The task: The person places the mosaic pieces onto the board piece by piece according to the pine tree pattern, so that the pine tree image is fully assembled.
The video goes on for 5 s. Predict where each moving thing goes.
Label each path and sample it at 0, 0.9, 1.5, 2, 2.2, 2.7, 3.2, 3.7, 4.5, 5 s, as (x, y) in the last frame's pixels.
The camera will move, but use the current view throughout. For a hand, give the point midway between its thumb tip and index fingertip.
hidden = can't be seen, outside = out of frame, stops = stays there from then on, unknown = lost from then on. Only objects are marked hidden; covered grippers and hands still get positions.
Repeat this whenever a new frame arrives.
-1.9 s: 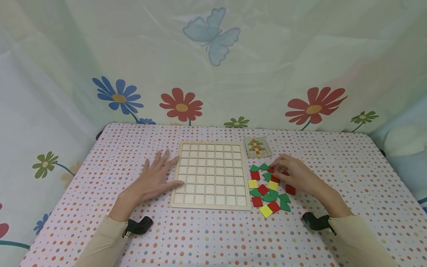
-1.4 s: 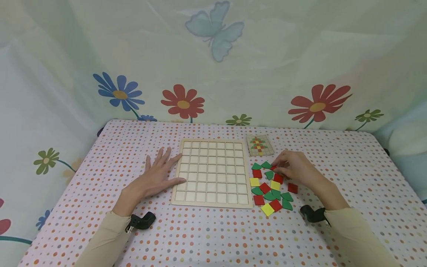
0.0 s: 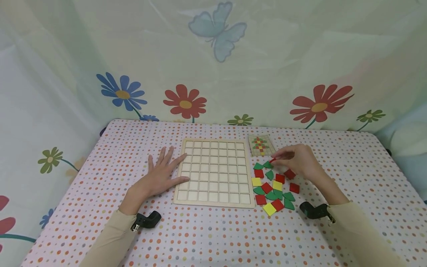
red triangle mosaic piece: (273, 160) (217, 144) stops
right hand: (283, 161) (227, 144) (223, 145) (221, 145) (221, 145) (221, 149) (259, 165) (277, 178) (276, 175) (274, 175)

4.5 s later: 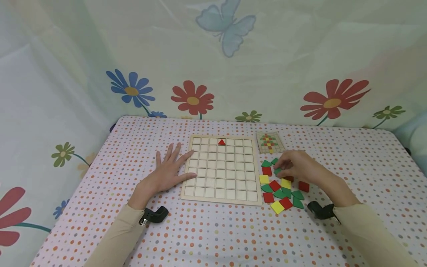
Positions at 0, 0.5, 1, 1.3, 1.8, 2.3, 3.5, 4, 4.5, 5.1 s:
green leaf-shaped mosaic piece: (278, 171) (277, 171) (274, 168) (264, 166) (235, 158) (214, 148) stops
right hand: (285, 174) (282, 174) (280, 172) (271, 168) (243, 160) (222, 147) (223, 149) (222, 149) (223, 149) (247, 172)

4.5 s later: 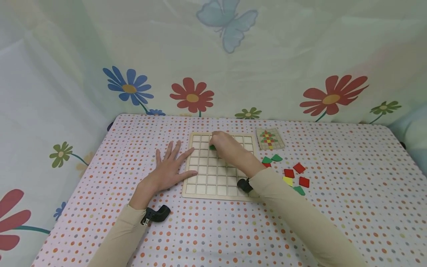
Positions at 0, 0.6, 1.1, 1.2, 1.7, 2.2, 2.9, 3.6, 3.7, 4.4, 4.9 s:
red square mosaic piece: (268, 165) (268, 165) (268, 165) (268, 165) (266, 167) (267, 167) (265, 166) (265, 166) (265, 166) (268, 167) (249, 152)
right hand: (222, 147) (248, 169) (276, 171) (275, 171) (273, 170) (274, 169) (273, 170) (272, 168) (272, 168) (275, 170) (257, 155)

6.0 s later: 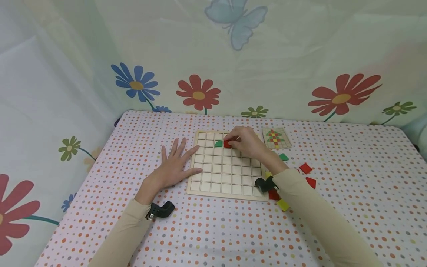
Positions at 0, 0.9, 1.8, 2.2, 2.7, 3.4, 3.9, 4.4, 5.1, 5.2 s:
green leaf-shaped mosaic piece: (271, 156) (271, 156) (271, 156) (271, 156) (271, 155) (271, 155) (270, 156) (262, 151) (253, 146) (254, 146)
right hand: (236, 143) (234, 142) (254, 158) (280, 161) (278, 158) (279, 157) (276, 157) (270, 154) (261, 149) (261, 149)

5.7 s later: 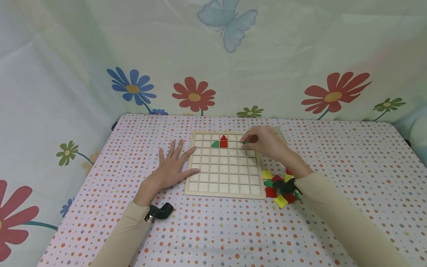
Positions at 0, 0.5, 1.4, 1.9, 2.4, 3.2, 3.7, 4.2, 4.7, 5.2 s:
green leaf-shaped mosaic piece: (244, 144) (233, 144) stops
green leaf-shaped mosaic piece: (280, 156) (280, 156) (280, 156) (280, 156) (279, 156) (278, 156) (277, 154) (278, 154) (268, 150) (228, 145)
right hand: (252, 145) (240, 141) (239, 142) (239, 143) (249, 146) (286, 158) (286, 156) (287, 156) (276, 152) (236, 148)

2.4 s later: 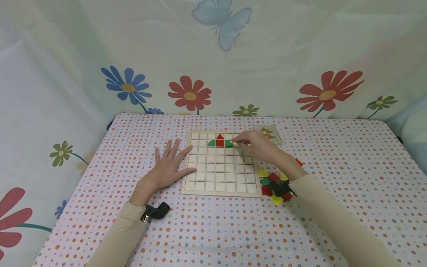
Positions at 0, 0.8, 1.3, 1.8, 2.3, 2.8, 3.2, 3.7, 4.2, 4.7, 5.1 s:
green leaf-shaped mosaic piece: (275, 154) (274, 154) (273, 152) (274, 152) (264, 149) (224, 144) (206, 149) (203, 151) stops
right hand: (245, 144) (281, 156) (281, 154) (283, 154) (272, 151) (232, 147) (215, 148) (211, 148) (210, 149) (211, 149) (219, 159)

